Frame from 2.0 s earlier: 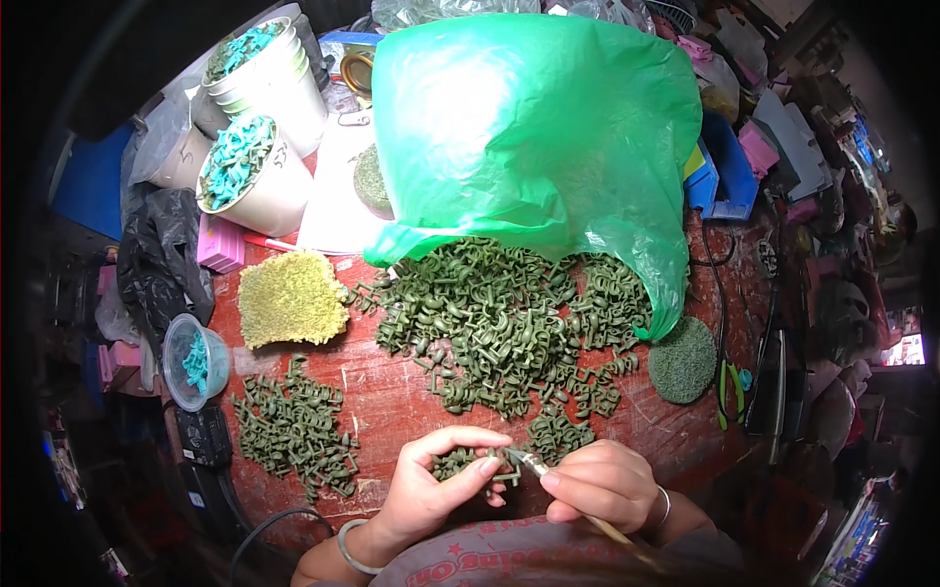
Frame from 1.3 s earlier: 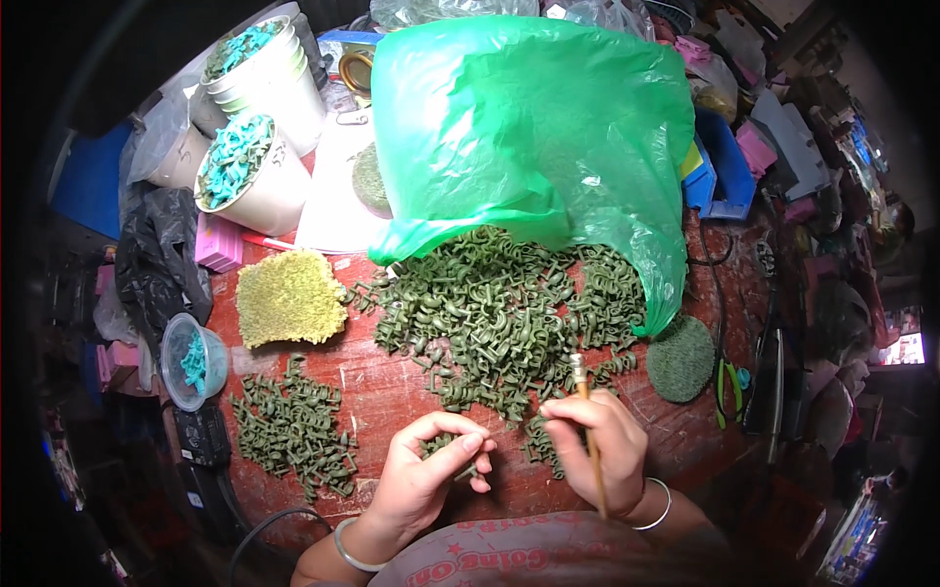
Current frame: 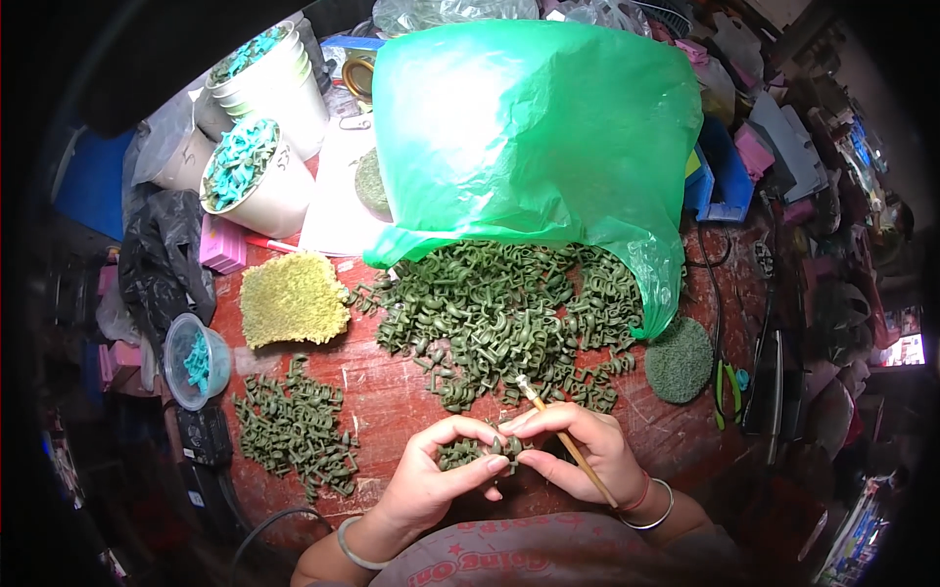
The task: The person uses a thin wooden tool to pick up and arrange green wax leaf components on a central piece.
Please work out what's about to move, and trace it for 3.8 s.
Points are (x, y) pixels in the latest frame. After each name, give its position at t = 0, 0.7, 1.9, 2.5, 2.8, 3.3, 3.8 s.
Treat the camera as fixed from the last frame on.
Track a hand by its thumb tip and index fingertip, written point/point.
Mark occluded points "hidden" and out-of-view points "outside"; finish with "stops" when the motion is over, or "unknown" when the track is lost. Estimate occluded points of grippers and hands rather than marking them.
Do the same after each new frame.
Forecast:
thin wooden-handled craft knife: (566, 440) (602, 475) (584, 489) (573, 493) (569, 497) (567, 501) (590, 479)
left hand: (496, 460)/(497, 439) (485, 447)/(484, 422) (483, 444)/(491, 420) (477, 443)/(489, 420) (475, 442)/(489, 421) (471, 441)/(485, 420) (473, 445)/(488, 431)
right hand: (525, 455)/(523, 429) (541, 463)/(541, 441) (537, 470)/(536, 451) (530, 476)/(525, 454) (530, 477)/(521, 455) (529, 484)/(513, 466) (545, 478)/(527, 461)

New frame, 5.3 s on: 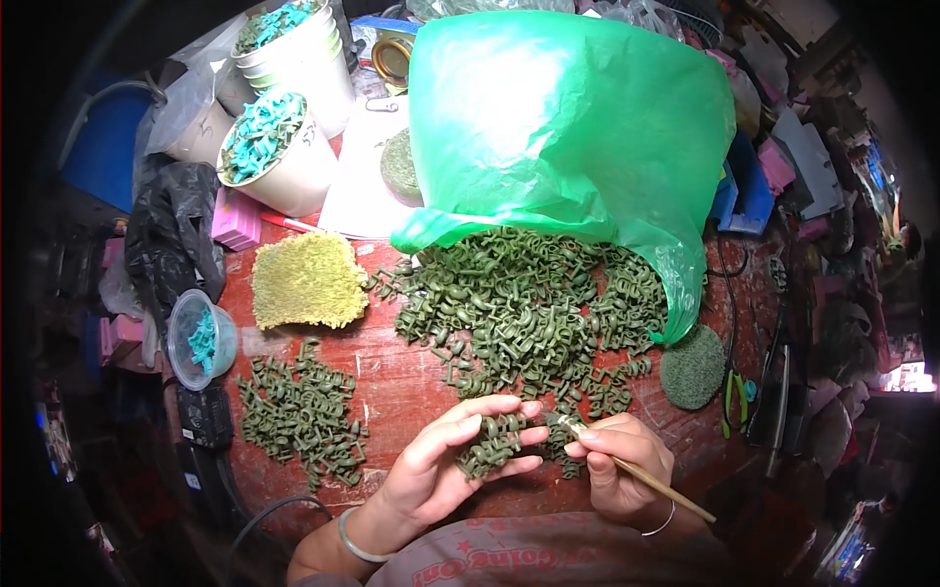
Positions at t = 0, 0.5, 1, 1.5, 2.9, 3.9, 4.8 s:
thin wooden-handled craft knife: (634, 470) (634, 455) (553, 485) (356, 484) (475, 484) (495, 488) (543, 502)
bunch of green wax pieces: (491, 445) (413, 468) (265, 508) (239, 467) (256, 487) stops
green wax piece: hidden hidden hidden hidden (406, 493) (467, 450) (454, 455)
left hand: (476, 424)/(513, 399) (446, 462)/(453, 439) (270, 478)/(260, 476) (268, 459)/(248, 444) (394, 501)/(384, 470) (450, 458)/(459, 430) (446, 453)/(456, 428)
right hand: (581, 453)/(584, 434) (596, 438)/(596, 423) (529, 461)/(507, 460) (387, 507)/(349, 495) (448, 490)/(436, 466) (467, 484)/(464, 466) (496, 472)/(490, 454)

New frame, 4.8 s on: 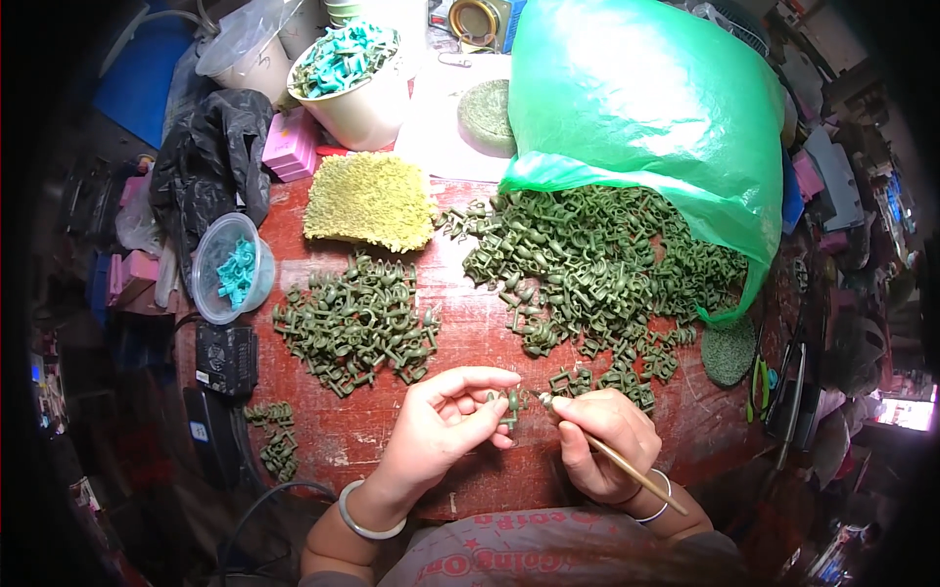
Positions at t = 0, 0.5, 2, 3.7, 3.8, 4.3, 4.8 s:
thin wooden-handled craft knife: (609, 452) (595, 463) (584, 471) (608, 452) (641, 432) (630, 425) (633, 427)
left hand: (505, 402)/(515, 377) (503, 401)/(506, 383) (506, 410)/(515, 383) (500, 408)/(512, 389) (499, 408)/(513, 389) (503, 413)/(517, 394) (505, 417)/(521, 396)
right hand: (560, 422)/(562, 399) (546, 430)/(552, 406) (535, 437)/(541, 416) (552, 438)/(553, 416) (573, 420)/(577, 399) (559, 417)/(562, 401) (564, 420)/(571, 399)

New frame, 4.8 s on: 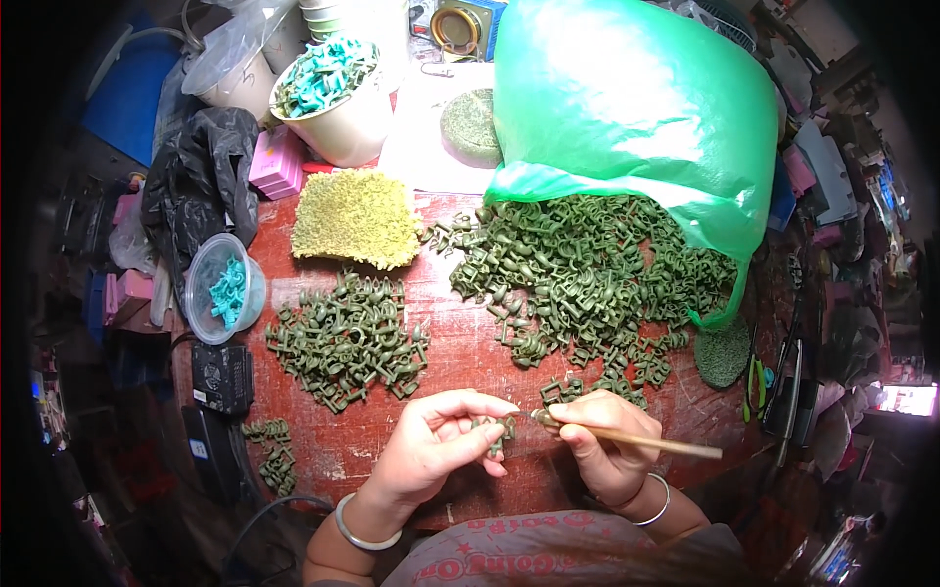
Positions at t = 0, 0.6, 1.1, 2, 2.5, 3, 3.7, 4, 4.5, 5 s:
thin wooden-handled craft knife: (624, 436) (599, 476) (588, 483) (581, 486) (608, 477) (615, 456) (626, 450) (467, 400) (450, 401) (497, 444)
green wax piece: (499, 431) (500, 431) (499, 431) (501, 430) (499, 433) (500, 435) (494, 440) (423, 438) (384, 430) hidden
green wax piece: hidden hidden hidden hidden hidden hidden hidden hidden (424, 369) (459, 401)
left hand: (497, 429)/(512, 407) (496, 426)/(509, 406) (492, 427)/(507, 406) (494, 425)/(508, 405) (496, 428)/(510, 409) (498, 430)/(512, 411) (497, 437)/(508, 417) (434, 446)/(437, 437) (415, 418)/(405, 411) (443, 408)/(444, 388)
right hand: (555, 430)/(561, 410) (536, 448)/(541, 427) (533, 457)/(538, 435) (532, 456)/(536, 438) (545, 455)/(549, 434) (547, 444)/(556, 421) (557, 426)/(561, 406) (463, 387)/(445, 357) (456, 387)/(438, 358) (480, 423)/(479, 406)

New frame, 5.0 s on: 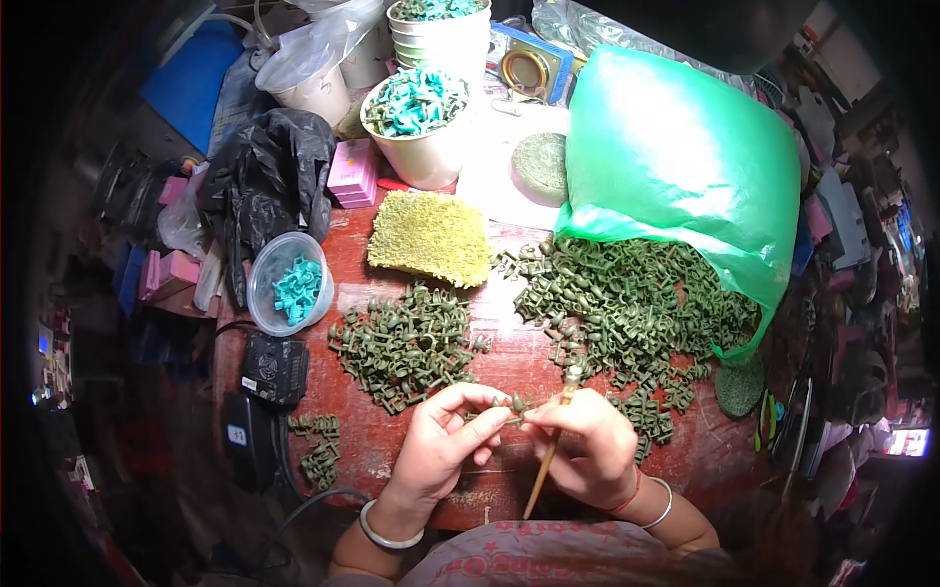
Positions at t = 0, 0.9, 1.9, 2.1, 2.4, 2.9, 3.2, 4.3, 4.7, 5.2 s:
thin wooden-handled craft knife: (551, 448) (594, 446) (579, 470) (578, 470) (576, 473) (564, 481) (564, 481) (585, 469) (600, 451) (524, 389)
green wax piece: (517, 409) (509, 414) (502, 418) (503, 418) (503, 418) (497, 425) (497, 424) (493, 427) (494, 425) hidden
left hand: (500, 415)/(501, 398) (502, 415)/(506, 395) (500, 416)/(510, 393) (500, 415)/(509, 393) (499, 415)/(508, 394) (488, 403)/(496, 402) (486, 402)/(495, 404) (487, 407)/(498, 414) (488, 404)/(502, 411) (477, 403)/(488, 409)
right hand: (534, 430)/(541, 412) (551, 430)/(549, 407) (541, 435)/(532, 421) (541, 435)/(532, 422) (542, 436)/(531, 422) (531, 451)/(518, 436) (530, 449)/(516, 442) (536, 448)/(523, 437) (547, 436)/(541, 418) (509, 372)/(503, 346)

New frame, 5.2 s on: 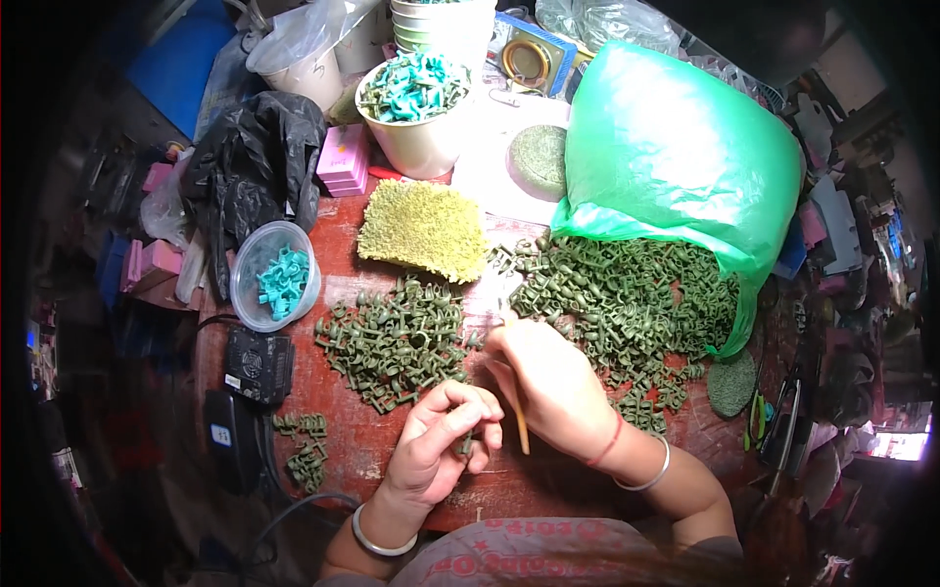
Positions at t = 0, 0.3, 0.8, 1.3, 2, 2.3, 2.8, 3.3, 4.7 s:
thin wooden-handled craft knife: (515, 389) (516, 379) (566, 414) (588, 462) (567, 477) (571, 471) (621, 450) (580, 478) (562, 488)
green wax piece: (474, 343) (473, 361) (502, 412) (501, 419) (496, 422) (496, 421) (509, 425) stops
left hand: (468, 404)/(479, 409) (465, 403)/(466, 403) (497, 423)/(494, 394) (496, 420)/(492, 398) (497, 423)/(491, 402) stops
right hand: (500, 371)/(495, 344) (501, 361)/(497, 342) (523, 415)/(524, 392) (540, 439)/(533, 418) (528, 442)/(522, 424) (531, 446)/(528, 424) (563, 427)/(563, 410) (529, 453)/(528, 430) (521, 464)/(518, 436)

